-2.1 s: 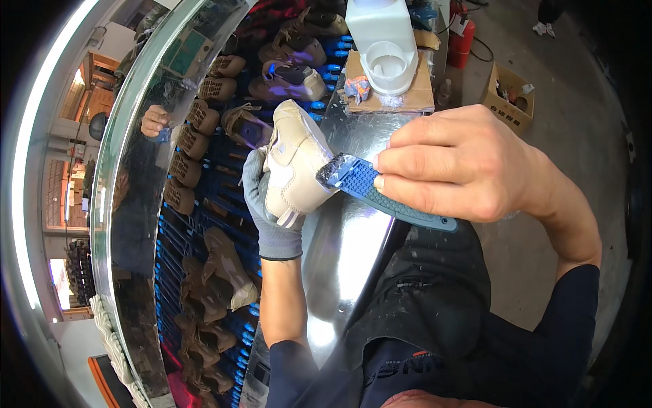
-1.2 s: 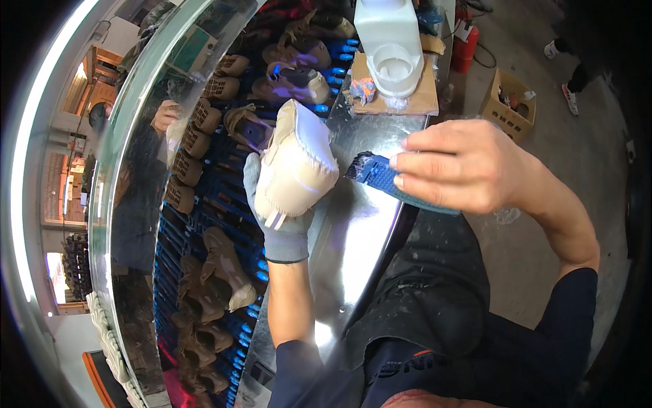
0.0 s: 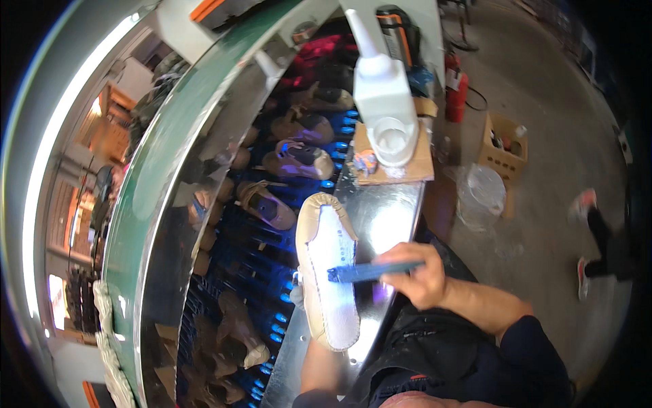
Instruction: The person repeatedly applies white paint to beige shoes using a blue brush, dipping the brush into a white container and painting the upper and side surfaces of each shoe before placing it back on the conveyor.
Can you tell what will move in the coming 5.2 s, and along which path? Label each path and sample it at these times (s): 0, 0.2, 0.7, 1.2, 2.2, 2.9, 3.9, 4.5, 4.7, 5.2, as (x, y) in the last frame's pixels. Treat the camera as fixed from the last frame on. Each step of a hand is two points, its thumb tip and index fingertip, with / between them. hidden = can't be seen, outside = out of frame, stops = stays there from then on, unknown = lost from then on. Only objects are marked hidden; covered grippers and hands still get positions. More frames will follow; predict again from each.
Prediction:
blue brush: (375, 270) (376, 263) (393, 211) (395, 215) (391, 209) (393, 208) (389, 221) (390, 214) (405, 198) (420, 178)
beige shoe: (327, 270) (299, 283) (239, 264) (233, 261) stops
beige shoe: (300, 160) (300, 160) (300, 160) (300, 160) (300, 160) (300, 160) (291, 170) (287, 191) (305, 226) (321, 295)
left hand: (297, 279)/(316, 248) (275, 299)/(287, 266) (237, 261)/(232, 254) (233, 249)/(223, 234) (279, 280)/(280, 277) (280, 283)/(279, 278) (299, 157)/(294, 166) (286, 193)/(285, 190) (297, 251)/(297, 242) (371, 333)/(345, 285)
right hand: (381, 303)/(373, 289) (385, 270)/(380, 264) (397, 210)/(395, 217) (402, 214)/(398, 220) (396, 209)/(395, 216) (398, 209)/(396, 216) (394, 222)/(392, 226) (397, 212)/(394, 220) (414, 195)/(410, 201) (430, 175)/(425, 180)

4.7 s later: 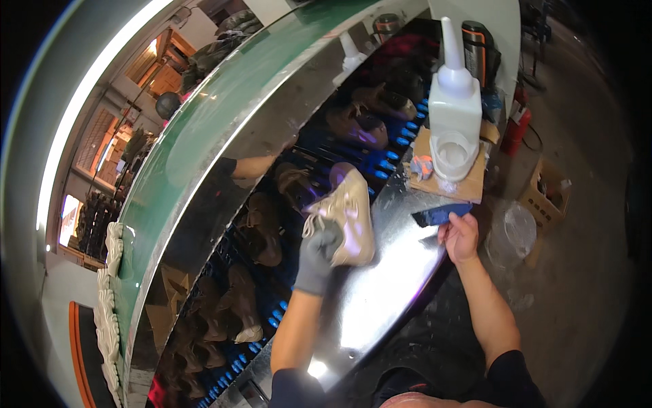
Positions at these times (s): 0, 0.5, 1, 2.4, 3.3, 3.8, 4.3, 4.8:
blue brush: (442, 214) (461, 200) (469, 190) (466, 149) (439, 221) (432, 241) (427, 255) (424, 278)
beige shoe: (344, 216) (347, 289) (354, 255) (374, 272) (371, 278) (373, 272) stops
left hand: (328, 237)/(331, 229) (379, 334)/(370, 284) (374, 282)/(344, 216) (369, 308)/(356, 291) (340, 314)/(342, 284) (348, 307)/(339, 276) (344, 307)/(345, 276) (351, 291)/(347, 271)
right hand: (452, 214)/(446, 218) (472, 200)/(466, 204) (479, 188)/(474, 191) (478, 142)/(476, 148) (444, 227)/(442, 225) (437, 247)/(434, 234) (437, 261)/(431, 246) (428, 284)/(427, 271)

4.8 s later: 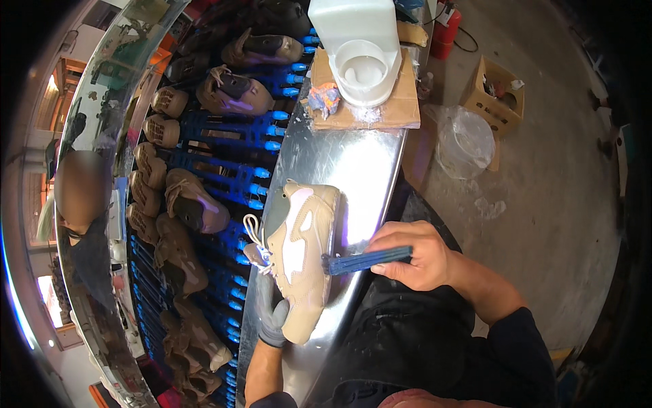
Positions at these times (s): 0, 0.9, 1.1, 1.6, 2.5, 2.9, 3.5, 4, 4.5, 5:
blue brush: (367, 260) (367, 259) (360, 271) (361, 302) (400, 260) (386, 263) (395, 331) (426, 308) (438, 310) (446, 298)
beige shoe: (305, 257) (310, 241) (308, 239) (310, 240) (317, 242) (317, 241) (320, 243) (331, 236) (354, 227) (365, 200)
left hand: (286, 288)/(278, 256) (310, 272)/(283, 242) (316, 276)/(290, 247) (314, 276)/(300, 256) (336, 279)/(314, 257) (334, 281)/(314, 255) (338, 280)/(314, 240) (352, 266)/(329, 214) (362, 253)/(355, 189) (358, 237)/(363, 162)
right hand: (375, 265)/(369, 251) (374, 269)/(371, 255) (371, 279)/(365, 263) (376, 299)/(365, 289) (408, 265)/(405, 256) (401, 274)/(397, 264) (403, 328)/(400, 327) (432, 309)/(436, 306) (467, 304)/(452, 310) (486, 295)/(468, 299)

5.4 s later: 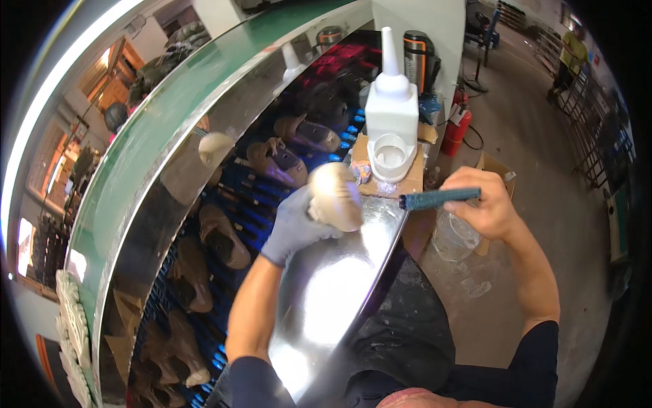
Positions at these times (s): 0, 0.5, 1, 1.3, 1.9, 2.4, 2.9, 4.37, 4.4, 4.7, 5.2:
blue brush: (439, 198) (413, 150) (401, 152) (412, 151) (398, 210) (396, 209) (392, 241) (377, 281) (378, 283) (377, 268) (376, 289)
beige shoe: (335, 198) (317, 228) (325, 255) (320, 265) (330, 274) (333, 278) (334, 276) (335, 267) stops
left hand: (342, 235)/(329, 189) (287, 259)/(296, 211) (286, 275)/(308, 246) (295, 284)/(309, 254) (302, 291)/(324, 258) (303, 297)/(324, 264) (307, 294)/(325, 262) (315, 276)/(323, 247) stops
right hand: (449, 206)/(444, 195) (417, 154)/(416, 150) (405, 154)/(407, 152) (417, 146)/(417, 152) (411, 206)/(403, 205) (405, 211)/(401, 210) (400, 252)/(394, 235) (399, 284)/(382, 274) (402, 287)/(383, 277) (394, 272)/(382, 262) (391, 287)/(382, 279)

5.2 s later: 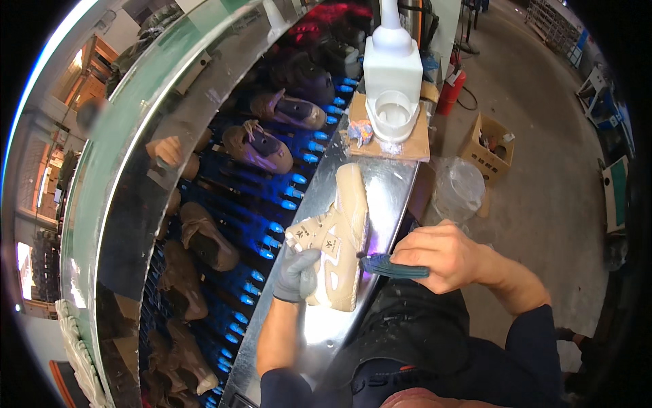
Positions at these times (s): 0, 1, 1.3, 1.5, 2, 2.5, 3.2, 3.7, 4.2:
blue brush: (392, 267) (411, 226) (410, 242) (409, 239) (403, 259) (397, 273) (404, 207) (400, 235) (401, 216)
beige shoe: (337, 241) (337, 231) (336, 229) (335, 227) (331, 225) (333, 226) (327, 220) (331, 220) (323, 215)
left hand: (317, 253)/(326, 219) (309, 243)/(315, 207) (310, 243)/(315, 205) (309, 244)/(310, 205) (306, 242)/(305, 203) (306, 239)/(303, 201) (296, 223)/(305, 199) (300, 229)/(305, 199) (293, 215)/(312, 193)
right hand: (409, 263)/(399, 255) (418, 237)/(416, 222) (417, 247)/(414, 233) (416, 245)/(413, 232) (410, 268)/(406, 252) (409, 274)/(401, 264) (413, 218)/(411, 214) (408, 244)/(405, 232) (412, 227)/(405, 216)

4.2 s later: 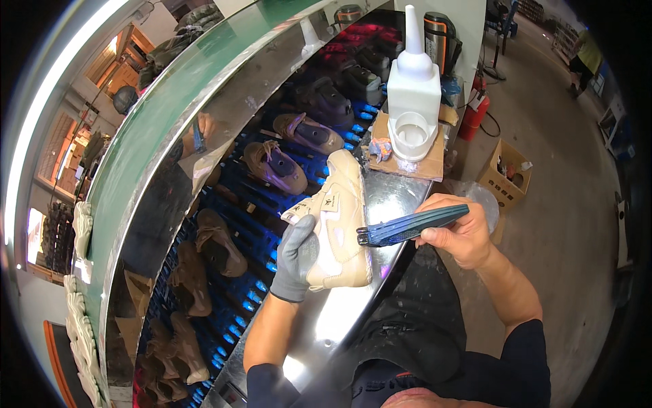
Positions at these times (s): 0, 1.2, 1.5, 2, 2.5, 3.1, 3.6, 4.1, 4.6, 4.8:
blue brush: (412, 224) (402, 237) (406, 240) (408, 241) (406, 230) (413, 226) (388, 265) (387, 194) (376, 238) (366, 190)
beige shoe: (337, 222) (329, 218) (325, 212) (329, 200) (330, 191) (326, 192) (338, 227) (329, 240) (326, 248) (321, 253)
left hand: (308, 218)/(328, 200) (295, 212)/(312, 196) (285, 200)/(310, 183) (287, 191)/(309, 175) (294, 188)/(308, 168) (306, 202)/(298, 179) (302, 232)/(318, 208) (304, 236)/(320, 213) (301, 237)/(317, 212) (298, 246)/(315, 221)
right hand: (422, 236)/(416, 225) (411, 245)/(407, 232) (414, 246)/(410, 229) (426, 240)/(418, 228) (429, 234)/(426, 228) (438, 230)/(431, 220) (391, 272)/(394, 254) (392, 207)/(393, 188) (388, 231)/(379, 230) (372, 207)/(369, 197)

